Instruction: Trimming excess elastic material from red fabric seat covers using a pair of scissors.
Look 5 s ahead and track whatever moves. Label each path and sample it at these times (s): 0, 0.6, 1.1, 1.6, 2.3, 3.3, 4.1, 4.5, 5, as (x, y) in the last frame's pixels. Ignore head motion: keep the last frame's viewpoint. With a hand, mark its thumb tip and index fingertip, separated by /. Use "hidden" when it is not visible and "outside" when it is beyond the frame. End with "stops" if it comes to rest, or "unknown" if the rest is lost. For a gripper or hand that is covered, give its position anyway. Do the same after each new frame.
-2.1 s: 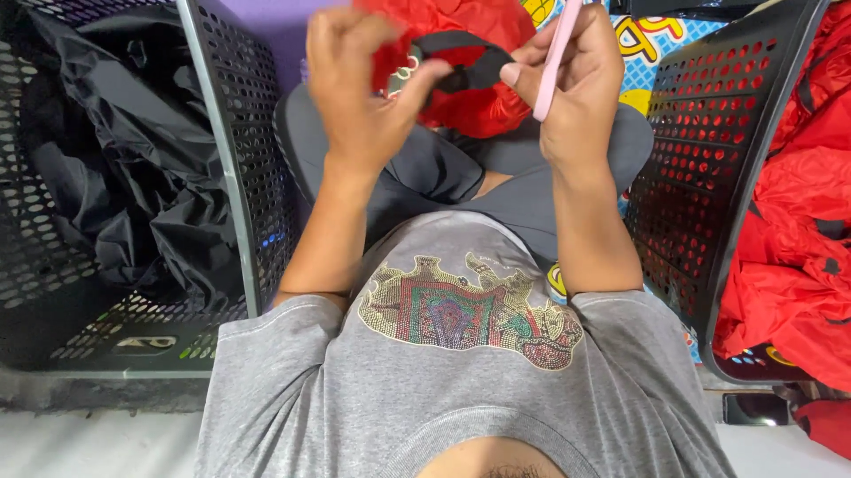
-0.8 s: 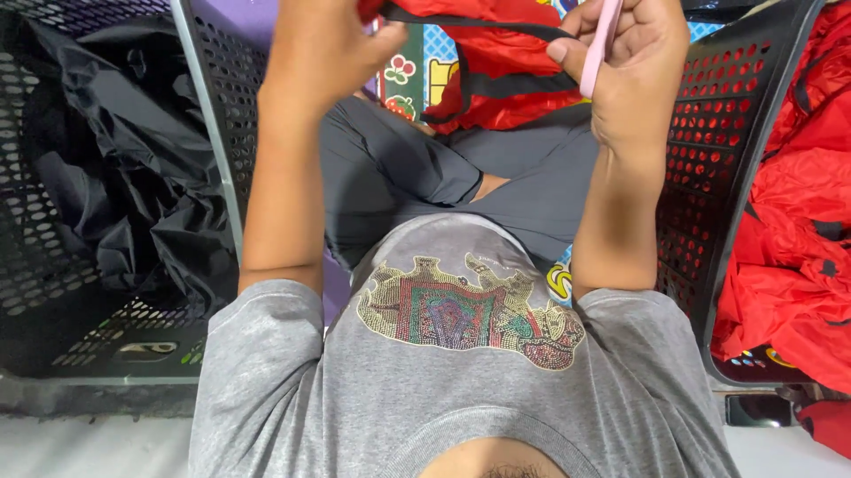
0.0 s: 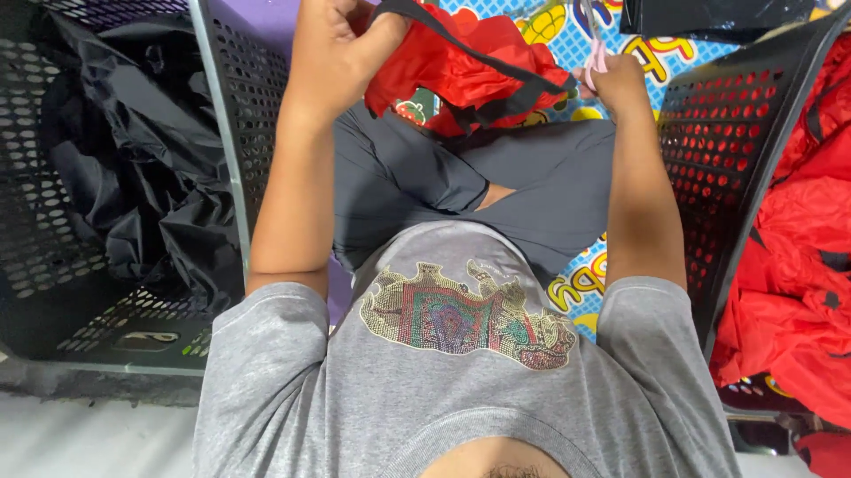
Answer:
red fabric seat cover with black elastic: (465, 69) (485, 54) (480, 47) (494, 71) (498, 44) (497, 55) (467, 82) (462, 79) (473, 64)
left hand: (395, 21)/(400, 6) (408, 48)/outside (426, 45)/(417, 21) (389, 17)/(404, 7) (355, 9)/(358, 27) (367, 28)/(363, 43) (346, 36)/(357, 27) (358, 37)/(362, 27) (427, 60)/(432, 59)
right hand: (582, 67)/(583, 67) (587, 99)/(601, 82) (510, 58)/(516, 44) (614, 48)/(615, 39) (607, 92)/(617, 95) (611, 89)/(622, 74) (617, 86)/(605, 92) (592, 85)/(589, 82) (489, 80)/(496, 54)

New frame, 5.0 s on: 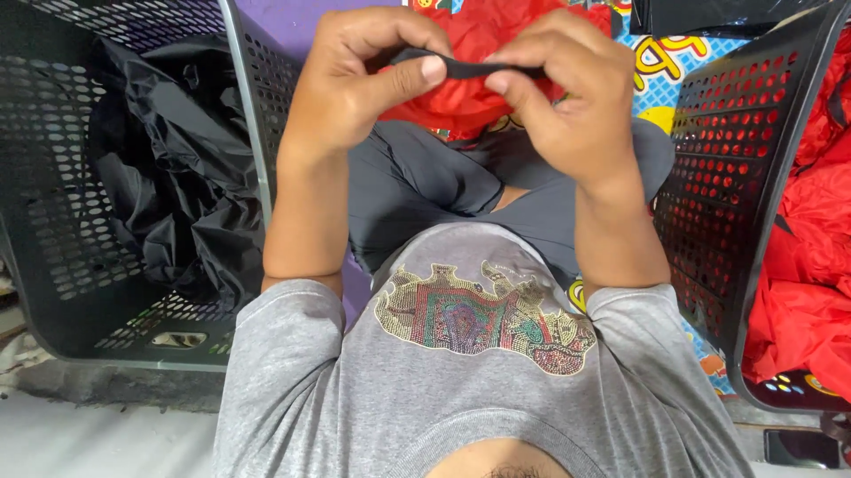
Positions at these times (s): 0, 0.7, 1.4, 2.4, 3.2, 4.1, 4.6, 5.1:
red fabric seat cover with black elastic: (479, 66) (492, 66) (484, 58) (483, 64) (486, 45) (474, 51) (466, 33) (494, 51)
left hand: (433, 63)/(438, 62) (397, 71)/(411, 45) (369, 20)/(355, 71) (424, 47)/(410, 58) (449, 71)/(448, 21) (468, 66)/(456, 27) (470, 67)/(457, 31) (463, 64)/(448, 19)
right hand: (496, 82)/(502, 56) (608, 37)/(605, 33) (613, 78)/(631, 104) (530, 121)/(566, 71) (473, 83)/(492, 64) (530, 39)/(532, 33) (489, 46)/(495, 48) (616, 58)/(645, 40)

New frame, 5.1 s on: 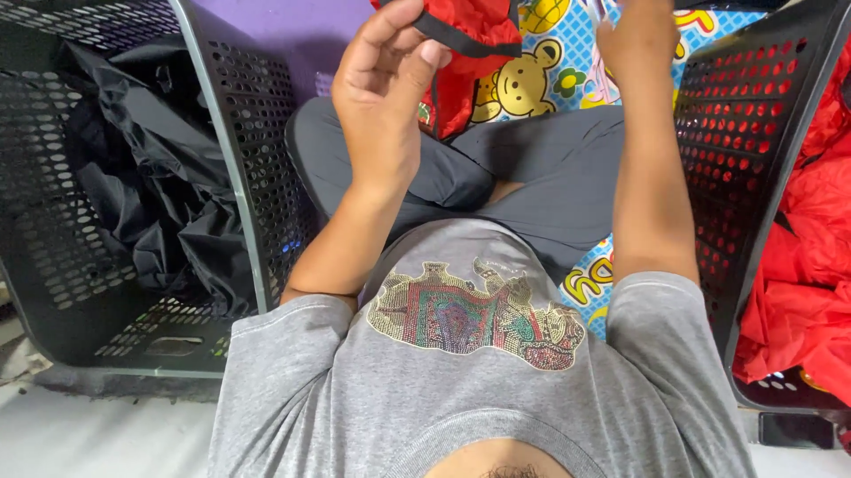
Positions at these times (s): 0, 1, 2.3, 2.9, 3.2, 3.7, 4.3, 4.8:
red fabric seat cover with black elastic: (465, 40) (442, 33) (418, 11) (420, 13) (416, 17) (404, 21) stops
pink-handled scissors: (598, 40) (591, 25) (481, 149) (472, 150) (478, 142) (500, 133) stops
left hand: (434, 56)/(415, 8) (411, 53)/(380, 12) (404, 56)/(378, 19) (405, 55)/(378, 17) (408, 57)/(386, 19) (396, 58)/(376, 24) (402, 62)/(382, 28) (409, 63)/(385, 30)
right hand: (604, 32)/(634, 11) (593, 69)/(608, 64) (518, 193)/(545, 171) (500, 198)/(525, 172) (500, 195)/(531, 168) (562, 161)/(585, 159) (595, 145)/(620, 146) (601, 141)/(617, 137)

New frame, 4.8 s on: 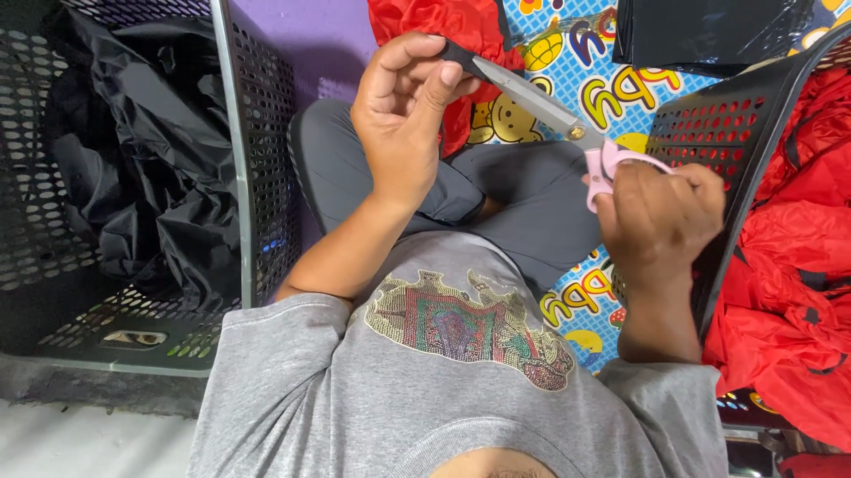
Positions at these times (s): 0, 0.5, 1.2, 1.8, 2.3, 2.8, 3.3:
pink-handled scissors: (577, 133) (598, 140) (567, 136) (578, 133) (580, 126) (584, 120) (653, 114)
left hand: (451, 75)/(434, 43) (455, 71)/(435, 30) (452, 71)/(430, 35) (465, 78)/(449, 21) (467, 84)/(447, 22) (467, 84)/(436, 16) (471, 82)/(446, 20)
right hand: (603, 171)/(617, 168) (586, 187)/(620, 182) (573, 188)/(597, 179) (588, 185)/(615, 167) (593, 165)/(625, 166) (607, 163)/(625, 155) (607, 173)/(646, 168)

